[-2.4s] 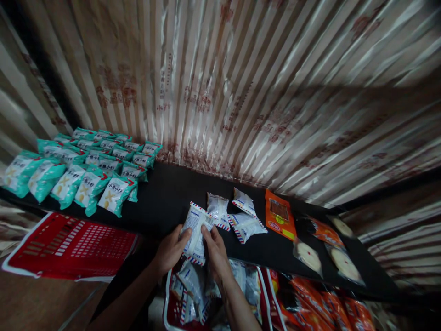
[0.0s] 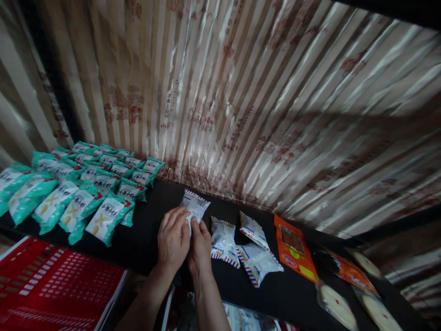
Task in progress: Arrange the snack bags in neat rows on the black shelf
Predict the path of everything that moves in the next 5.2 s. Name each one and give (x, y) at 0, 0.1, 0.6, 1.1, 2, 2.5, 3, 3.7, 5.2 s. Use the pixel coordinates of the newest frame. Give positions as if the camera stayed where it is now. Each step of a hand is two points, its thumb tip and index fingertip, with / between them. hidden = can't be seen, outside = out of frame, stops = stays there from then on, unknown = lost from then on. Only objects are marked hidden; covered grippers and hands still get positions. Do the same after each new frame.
white snack bag with striped edges: (194, 209) (196, 204) (199, 194) (209, 213) outside outside outside outside outside
left hand: (185, 220)/(191, 213) (189, 218)/(195, 209) (195, 204)/(195, 190) (203, 215)/(206, 204) outside outside outside outside (198, 327)/(189, 317)
right hand: (194, 217)/(191, 214) (196, 213)/(193, 210) (202, 200)/(200, 197) (220, 221)/(229, 207) outside outside outside outside outside

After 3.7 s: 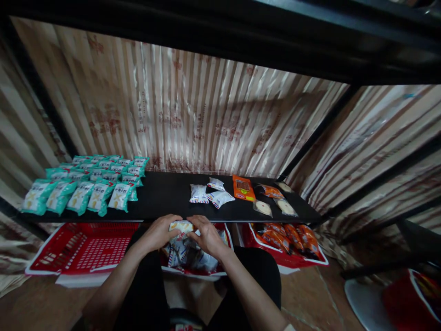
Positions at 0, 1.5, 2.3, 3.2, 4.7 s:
white snack bag with striped edges: (181, 227) (184, 227) (191, 221) (177, 208) (170, 195)
left hand: (178, 231)/(183, 221) (182, 209)/(180, 214) (191, 207)/(189, 209) (174, 194)/(173, 198) (164, 188)/(166, 192)
right hand: (189, 235)/(185, 220) (192, 225)/(193, 230) (198, 222)/(196, 222) (184, 208)/(183, 214) (173, 197)/(173, 203)

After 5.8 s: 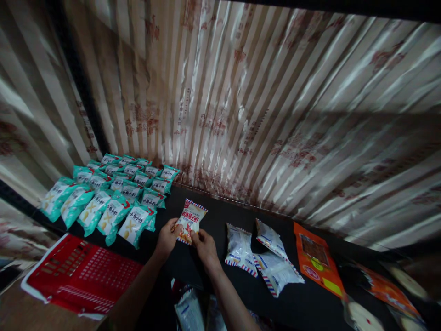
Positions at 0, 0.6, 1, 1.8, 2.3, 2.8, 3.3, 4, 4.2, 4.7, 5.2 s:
white snack bag with striped edges: (190, 222) (187, 203) (188, 194) (184, 186) (183, 185) (181, 185) (179, 188) stops
left hand: (184, 225)/(181, 221) (177, 211)/(178, 205) (178, 210)/(179, 201) (178, 205)/(180, 195) (179, 205)/(180, 194) (178, 205)/(180, 196) (149, 250)/(151, 233) (139, 246)/(136, 229) (139, 246)/(137, 228) (131, 240)/(117, 229) (130, 222)/(116, 212)
right hand: (192, 230)/(190, 233) (187, 213)/(186, 216) (187, 204)/(186, 207) (187, 196)/(187, 193) (185, 194)/(185, 194) (188, 197)/(190, 193) (162, 227)/(161, 219) (147, 222)/(148, 212) (146, 223)/(147, 212) (150, 225)/(152, 216) (146, 222)/(156, 209)

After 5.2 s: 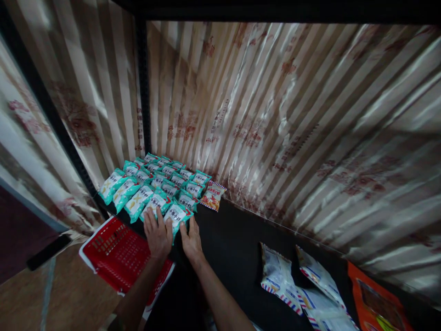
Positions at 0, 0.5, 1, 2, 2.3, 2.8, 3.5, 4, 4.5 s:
left hand: (169, 220)/(158, 208) (170, 220)/(160, 208) (155, 217)/(144, 206) (141, 201)/(128, 194) (143, 201)/(132, 193) (143, 200)/(131, 193) (137, 206)/(128, 198) (161, 247)/(154, 231) (191, 275)/(192, 256)
right hand: (183, 223)/(190, 213) (182, 221)/(185, 214) (182, 221)/(184, 214) (182, 221)/(183, 216) (182, 221)/(182, 217) (182, 221)/(184, 215) (183, 233)/(193, 221) (190, 247)/(196, 234) (211, 286)/(209, 270)

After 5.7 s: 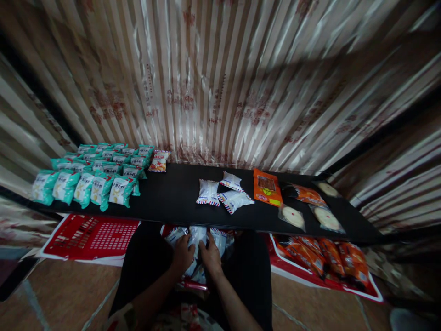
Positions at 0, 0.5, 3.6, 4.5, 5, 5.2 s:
white snack bag with striped edges: (196, 245) (194, 249) (177, 233) (173, 230) (174, 232) (175, 233)
left hand: (191, 246)/(192, 236) (190, 248)/(188, 245) (177, 253)/(173, 243) unknown
right hand: (203, 241)/(205, 232) (199, 246)/(202, 238) (192, 228)/(191, 228) (184, 229)/(181, 231) stops

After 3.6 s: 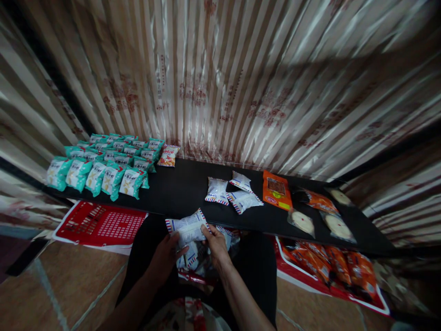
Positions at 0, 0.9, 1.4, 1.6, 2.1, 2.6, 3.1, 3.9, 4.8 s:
white snack bag with striped edges: (188, 229) (185, 225) (186, 228) (187, 229) (188, 235) (189, 236) (189, 238) (182, 243) (175, 249)
right hand: (202, 225)/(201, 225) (195, 226)/(191, 227) (192, 226)/(191, 227) (193, 225)/(191, 226) (193, 225)/(193, 223) (192, 225)/(191, 223) (192, 224)/(193, 226) (189, 224)/(191, 236) (183, 237)/(178, 244)

